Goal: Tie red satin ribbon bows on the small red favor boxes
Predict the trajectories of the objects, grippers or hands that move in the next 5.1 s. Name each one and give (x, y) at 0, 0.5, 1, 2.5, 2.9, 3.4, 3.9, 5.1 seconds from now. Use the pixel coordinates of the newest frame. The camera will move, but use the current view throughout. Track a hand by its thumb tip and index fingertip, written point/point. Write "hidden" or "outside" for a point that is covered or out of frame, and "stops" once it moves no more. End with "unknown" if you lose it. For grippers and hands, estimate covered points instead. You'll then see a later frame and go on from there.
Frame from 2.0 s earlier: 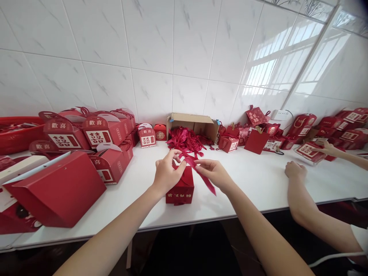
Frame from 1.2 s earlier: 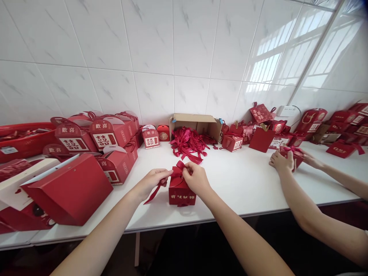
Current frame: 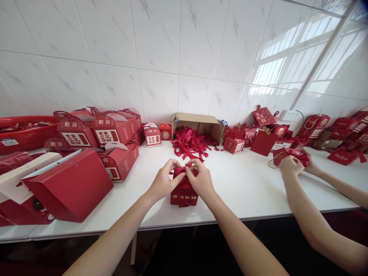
small red favor box: (184, 192) (183, 193) (181, 193) (182, 194) (183, 200) (186, 199) stops
red satin bow ribbon: (183, 170) (184, 169) (185, 168) (183, 179) (182, 183) (185, 179) (186, 179) (188, 176)
left hand: (185, 173)/(181, 170) (182, 171)/(180, 168) (185, 172)/(184, 172) (177, 168)/(177, 172) (182, 175)/(176, 185) (186, 173)/(186, 176) (190, 174)/(184, 176) (190, 176)/(179, 178)
right hand: (187, 168)/(187, 167) (188, 171)/(185, 176) (187, 168)/(181, 173) (187, 181)/(178, 182) (190, 182)/(180, 189) (195, 178)/(185, 180) (197, 172)/(193, 175) (204, 171)/(198, 173)

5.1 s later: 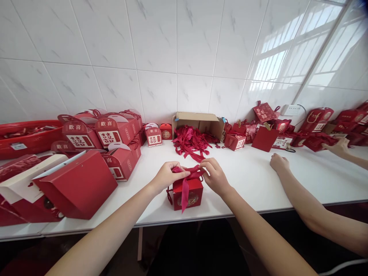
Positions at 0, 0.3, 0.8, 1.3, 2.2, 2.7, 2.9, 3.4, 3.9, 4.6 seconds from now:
small red favor box: (187, 192) (187, 193) (186, 193) (185, 192) (185, 192) (185, 192) (186, 192) (187, 194) (246, 155) (259, 153)
red satin bow ribbon: (189, 173) (188, 175) (188, 175) (185, 175) (186, 176) (187, 176) (187, 176) (188, 181) (246, 145) (260, 145)
left hand: (191, 172)/(180, 175) (191, 173)/(183, 175) (191, 173)/(183, 174) (189, 173)/(181, 173) (189, 175)/(179, 173) (187, 172)/(177, 174) (187, 173)/(176, 175) (187, 178)/(182, 170) (179, 182)/(176, 172) (187, 170)/(185, 160)
right hand: (204, 168)/(198, 170) (204, 179)/(200, 176) (202, 183)/(199, 183) (198, 196)/(193, 193) (196, 174)/(190, 176) (198, 173)/(192, 175) (199, 174)/(193, 176) (199, 206)/(200, 164) (236, 157)/(267, 149) (192, 158)/(195, 156)

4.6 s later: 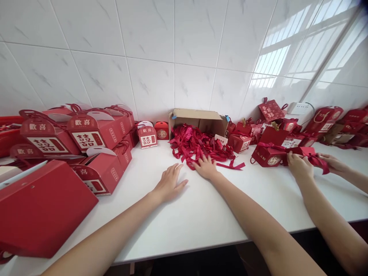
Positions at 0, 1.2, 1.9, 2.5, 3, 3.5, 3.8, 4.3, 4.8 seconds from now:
bunch of red satin ribbons: (197, 146) (188, 147) (185, 146) (184, 147) (185, 148) (186, 148) (188, 153) (189, 155) (189, 157)
dark red handle strap: hidden (189, 167) (189, 167) (189, 167) (189, 167) (189, 167) (189, 167) (186, 160) (186, 159)
left hand: (186, 180)/(183, 166) (174, 168)/(171, 168) (166, 172)/(173, 165) (168, 172)/(174, 167) unknown
right hand: (191, 163)/(194, 159) (184, 168)/(188, 174) (189, 178)/(181, 180) (179, 178)/(184, 186) unknown

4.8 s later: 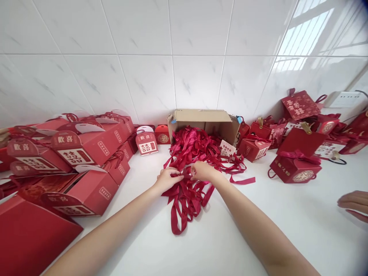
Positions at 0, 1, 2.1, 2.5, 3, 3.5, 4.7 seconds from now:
bunch of red satin ribbons: (191, 169) (191, 169) (186, 161) (181, 159) (179, 157) (180, 158) (172, 158)
dark red handle strap: (189, 169) (186, 156) (262, 162) (259, 167) (259, 167) hidden hidden
red satin ribbon strip: hidden hidden hidden hidden (219, 144) (217, 141) (248, 158)
left hand: (185, 174)/(182, 175) (179, 147)/(178, 146) (200, 173)/(198, 162) (183, 163)/(183, 164) (183, 164)/(182, 161) (186, 163)/(186, 157) (171, 162)/(174, 161)
right hand: (190, 176)/(192, 175) (194, 167)/(195, 170) (260, 156)/(262, 157) (215, 156)/(214, 148) (217, 146)/(219, 139) (225, 136)/(223, 131) (246, 153)/(246, 152)

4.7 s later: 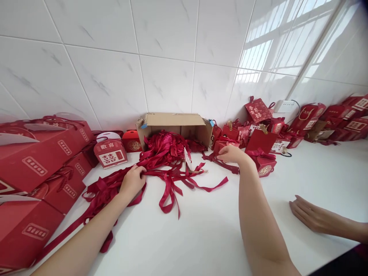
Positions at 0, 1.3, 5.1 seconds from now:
white card with red print: (187, 159) (208, 159) hidden
left hand: (142, 175)/(146, 173) (161, 182)/(162, 166) (160, 186)/(163, 166)
right hand: (219, 157)/(219, 156) (202, 151)/(202, 145) (193, 148)/(197, 148)

